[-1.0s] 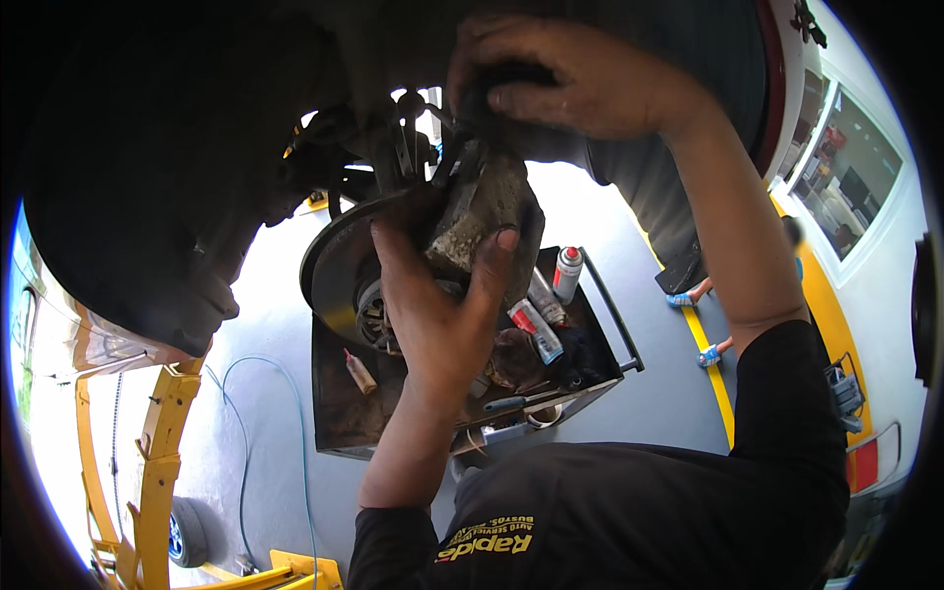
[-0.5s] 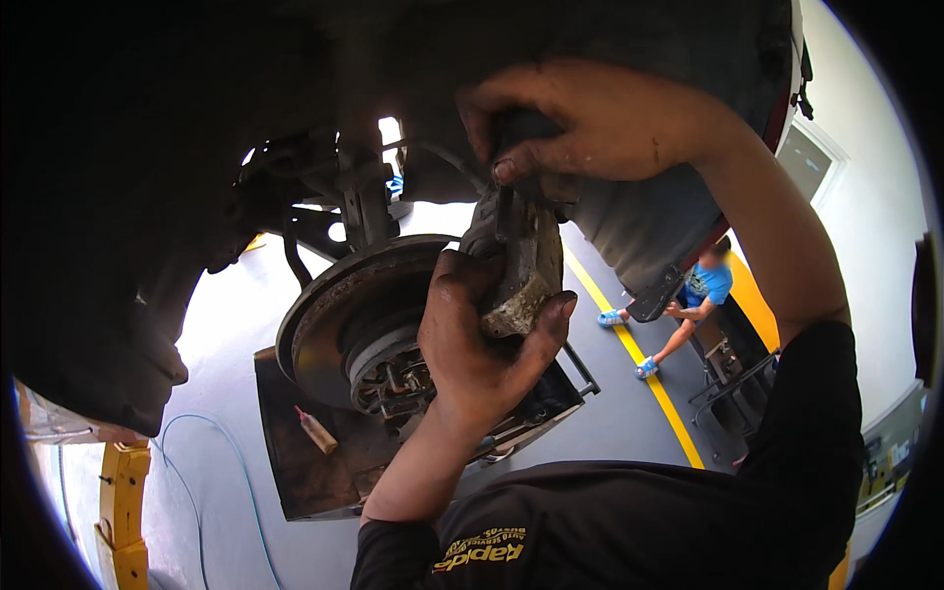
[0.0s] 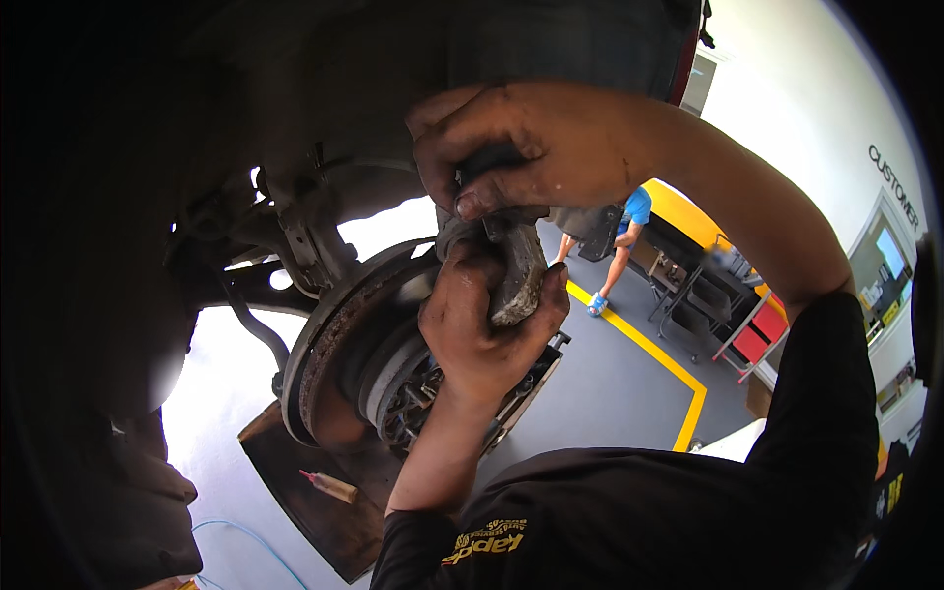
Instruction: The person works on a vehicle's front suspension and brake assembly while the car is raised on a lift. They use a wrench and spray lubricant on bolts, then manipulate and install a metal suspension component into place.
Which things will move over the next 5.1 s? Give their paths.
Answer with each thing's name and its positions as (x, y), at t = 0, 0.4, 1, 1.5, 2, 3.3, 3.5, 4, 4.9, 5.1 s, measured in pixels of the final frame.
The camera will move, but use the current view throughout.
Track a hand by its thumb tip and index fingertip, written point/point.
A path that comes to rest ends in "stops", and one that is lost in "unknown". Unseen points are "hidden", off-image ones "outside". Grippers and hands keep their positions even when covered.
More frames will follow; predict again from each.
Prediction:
grimy metal brake caliper: (499, 258) (497, 241) (494, 244) (494, 255) (502, 267) (515, 245) (483, 260) (428, 289) (459, 294) (455, 284)
left hand: (558, 277)/(508, 237) (552, 267)/(508, 239) (542, 262)/(486, 262) (533, 270)/(464, 251) (543, 268)/(482, 258) (498, 300)/(399, 270) (390, 293)/(246, 258) (379, 203)/(348, 166) (444, 218)/(408, 171) (435, 178)/(394, 128)
right hand: (461, 199)/(455, 175) (469, 176)/(473, 159) (458, 189)/(452, 174) (434, 193)/(423, 173) (413, 206)/(398, 187) (536, 97)/(513, 77) (577, 187)/(549, 162) (455, 233)/(443, 172) (473, 228)/(474, 170) (467, 229)/(461, 172)

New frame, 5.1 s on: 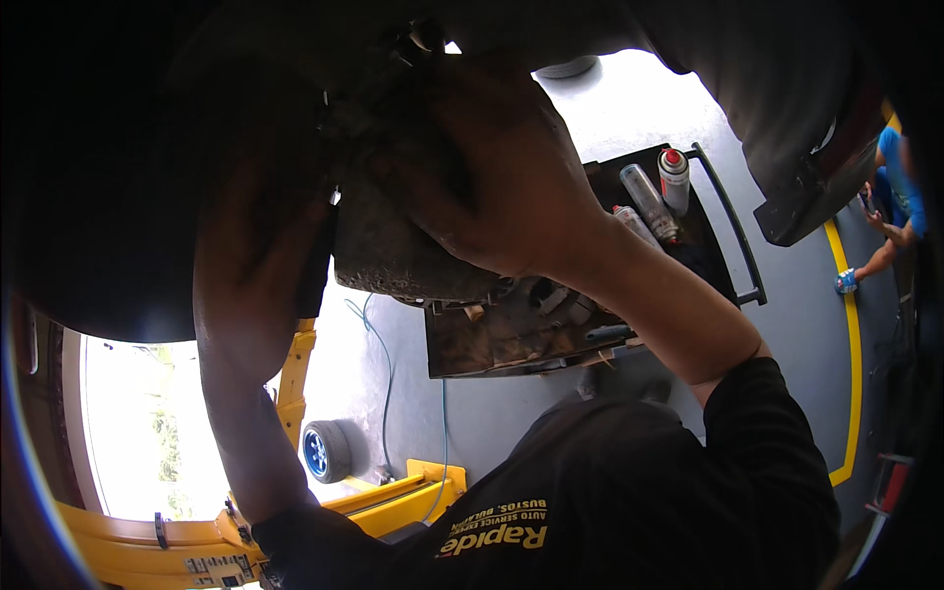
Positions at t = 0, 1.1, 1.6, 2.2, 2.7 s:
grimy metal brake caliper: (406, 221) (389, 229) (431, 203) stops
Wurth spray can with red nozzle: (674, 180) (674, 180) (674, 180) (668, 167) (590, 273)
small dark brake pad: hidden hidden (508, 334) (523, 338) (400, 297)
left hand: (308, 154)/(290, 105) (393, 359)/(396, 358) (512, 331)/(502, 324) (523, 353)/(524, 337) (424, 313)/(412, 276)
right hand: (390, 176)/(393, 101) (361, 172)/(377, 107) (667, 255)/(673, 251) (655, 184)/(685, 148) (630, 220)/(588, 42)

